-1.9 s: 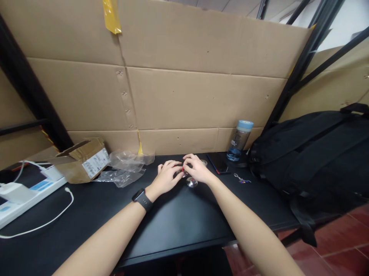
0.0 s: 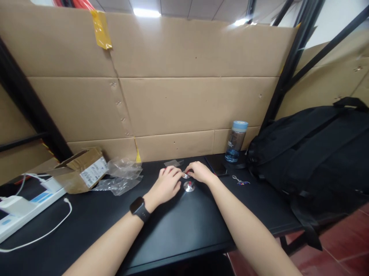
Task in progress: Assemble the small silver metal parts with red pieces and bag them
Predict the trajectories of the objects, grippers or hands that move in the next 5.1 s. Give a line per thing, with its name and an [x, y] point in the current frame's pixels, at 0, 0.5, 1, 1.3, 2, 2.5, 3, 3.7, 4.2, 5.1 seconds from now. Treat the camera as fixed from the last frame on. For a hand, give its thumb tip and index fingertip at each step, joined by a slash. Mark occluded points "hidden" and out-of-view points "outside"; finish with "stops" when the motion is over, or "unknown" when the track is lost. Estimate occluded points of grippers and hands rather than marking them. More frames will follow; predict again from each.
silver metal disc with red stem: [189, 186] [188, 186] [172, 166] [171, 163] [175, 166] [194, 158] [196, 163] [197, 173] [192, 180] [189, 181]
silver metal disc with red stem: [186, 176] [188, 175] [184, 160] [177, 162] [177, 166] [195, 158] [197, 161] [198, 172] [193, 178] [190, 178]
small clear plastic bag: [172, 163] [172, 163] [172, 163] [173, 163] [175, 164] [176, 164] [183, 170] [181, 174] stops
left hand: [181, 183]/[187, 178] [186, 183]/[187, 183] [169, 166]/[170, 168] [168, 164]/[169, 165] [172, 166]/[174, 167] [176, 172]/[179, 167] [185, 189]/[188, 179] [189, 194]/[194, 186] stops
right hand: [190, 173]/[185, 173] [190, 172]/[189, 174] [186, 158]/[186, 160] [179, 161]/[179, 163] [177, 164]/[175, 160] [190, 158]/[191, 152] [196, 169]/[192, 160] [199, 182]/[197, 176] [196, 183]/[193, 177] [188, 178]/[191, 169]

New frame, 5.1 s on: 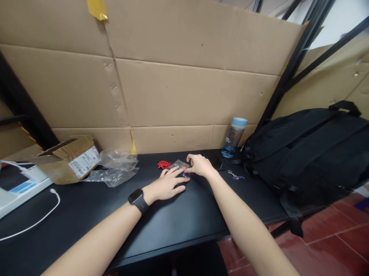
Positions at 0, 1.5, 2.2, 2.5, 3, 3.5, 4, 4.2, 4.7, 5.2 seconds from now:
small clear plastic bag: [180, 167] [183, 166] [181, 169] [183, 171] [184, 172] [181, 165] [160, 155] [151, 158] [153, 158] [147, 156]
left hand: [184, 188]/[190, 180] [180, 170]/[180, 170] [174, 169]/[175, 163] [178, 171]/[181, 169] [179, 174]/[181, 172] [177, 165]/[177, 168] [158, 155]/[157, 154] [148, 156]/[148, 153] [150, 165]/[156, 160] [152, 162]/[150, 157]
right hand: [185, 171]/[188, 163] [190, 172]/[189, 168] [190, 171]/[186, 163] [190, 171]/[185, 171] [189, 174]/[189, 172] [184, 162]/[187, 168] [184, 157]/[186, 154] [189, 157]/[189, 153] [195, 156]/[195, 153] [195, 157]/[195, 154]

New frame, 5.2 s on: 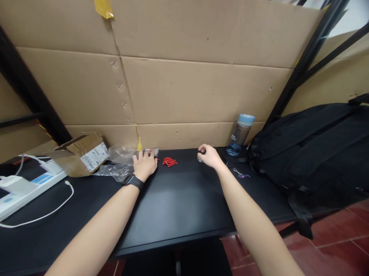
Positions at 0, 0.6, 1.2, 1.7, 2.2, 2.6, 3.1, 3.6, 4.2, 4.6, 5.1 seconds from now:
silver metal disc: [200, 157] [201, 157] [200, 157] [200, 157] [200, 157] [197, 154] [186, 154] [179, 157] [177, 156] [178, 158] [184, 171]
small red piece: hidden hidden hidden hidden hidden [172, 162] [178, 159] [177, 157] [175, 157] [177, 159] [183, 168]
left hand: [157, 158]/[155, 154] [158, 158]/[158, 159] [175, 162]/[176, 164] [172, 160]/[172, 162] [166, 160]/[167, 159] [173, 163]/[173, 164] [176, 160]/[175, 161] [176, 159]/[177, 159] [173, 159]/[175, 160] [175, 158]/[176, 157] [183, 171]/[184, 172]
right hand: [200, 155]/[199, 152] [202, 161]/[199, 155] [201, 161]/[199, 155] [201, 159]/[199, 155] [201, 159]/[199, 155] [198, 157]/[196, 153] [186, 160]/[186, 151] [180, 165]/[180, 152] [179, 160]/[179, 157] [180, 160]/[180, 163] [185, 166]/[185, 169]

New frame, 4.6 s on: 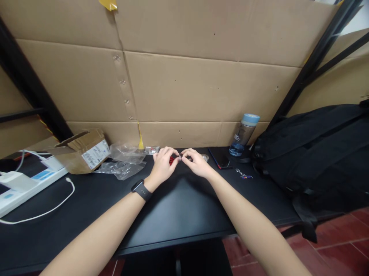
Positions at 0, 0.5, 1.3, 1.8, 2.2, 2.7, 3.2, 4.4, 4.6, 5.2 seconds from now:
silver metal disc: [180, 157] [186, 171] [186, 176] stops
silver metal disc: hidden hidden [203, 157] [203, 157] [190, 153] [179, 155] stops
small red piece: [179, 158] [185, 168] [186, 173] stops
left hand: [177, 158]/[179, 157] [185, 171]/[186, 171] [171, 164]/[174, 165] [174, 163]/[174, 165] [178, 160]/[177, 161] [177, 158]/[178, 159] [176, 158]/[177, 159] [178, 157]/[179, 158] [177, 157]/[178, 160] [176, 159]/[177, 161]
right hand: [182, 159]/[183, 162] [187, 166]/[187, 169] [203, 161]/[201, 156] [205, 161]/[202, 156] [190, 160]/[191, 150] [180, 164]/[182, 152] [180, 164]/[181, 153] [182, 163]/[182, 151] [182, 164]/[182, 151] [180, 165]/[181, 154]

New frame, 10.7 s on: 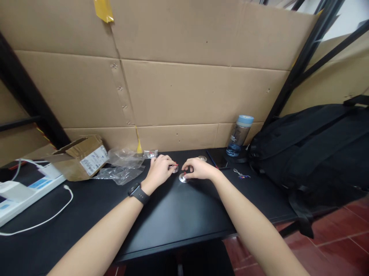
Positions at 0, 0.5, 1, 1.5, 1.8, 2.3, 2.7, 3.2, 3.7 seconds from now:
silver metal disc: [183, 178] [187, 175] [187, 175] [187, 175] [189, 175] [189, 175] [182, 163] [180, 160] [180, 161]
silver metal disc: [175, 169] [179, 176] [178, 176] [177, 176] [177, 176] [178, 176] [175, 164] [176, 161] [178, 162]
small clear plastic bag: hidden hidden [128, 159] [130, 161] [150, 144] [189, 155] [189, 155] hidden hidden
left hand: [176, 166]/[178, 168] [178, 171]/[178, 174] [174, 170]/[174, 170] [127, 153]/[127, 154] [152, 150]/[156, 148] [179, 173]/[181, 175] [174, 163]/[174, 166] [175, 160]/[175, 162] [177, 162]/[178, 163]
right hand: [184, 177]/[182, 171] [189, 172]/[187, 173] [189, 172]/[188, 173] [190, 172]/[189, 173] [192, 172]/[190, 174] [192, 173]/[191, 174] [186, 164]/[185, 165] [180, 159]/[179, 154] [180, 163]/[180, 156]

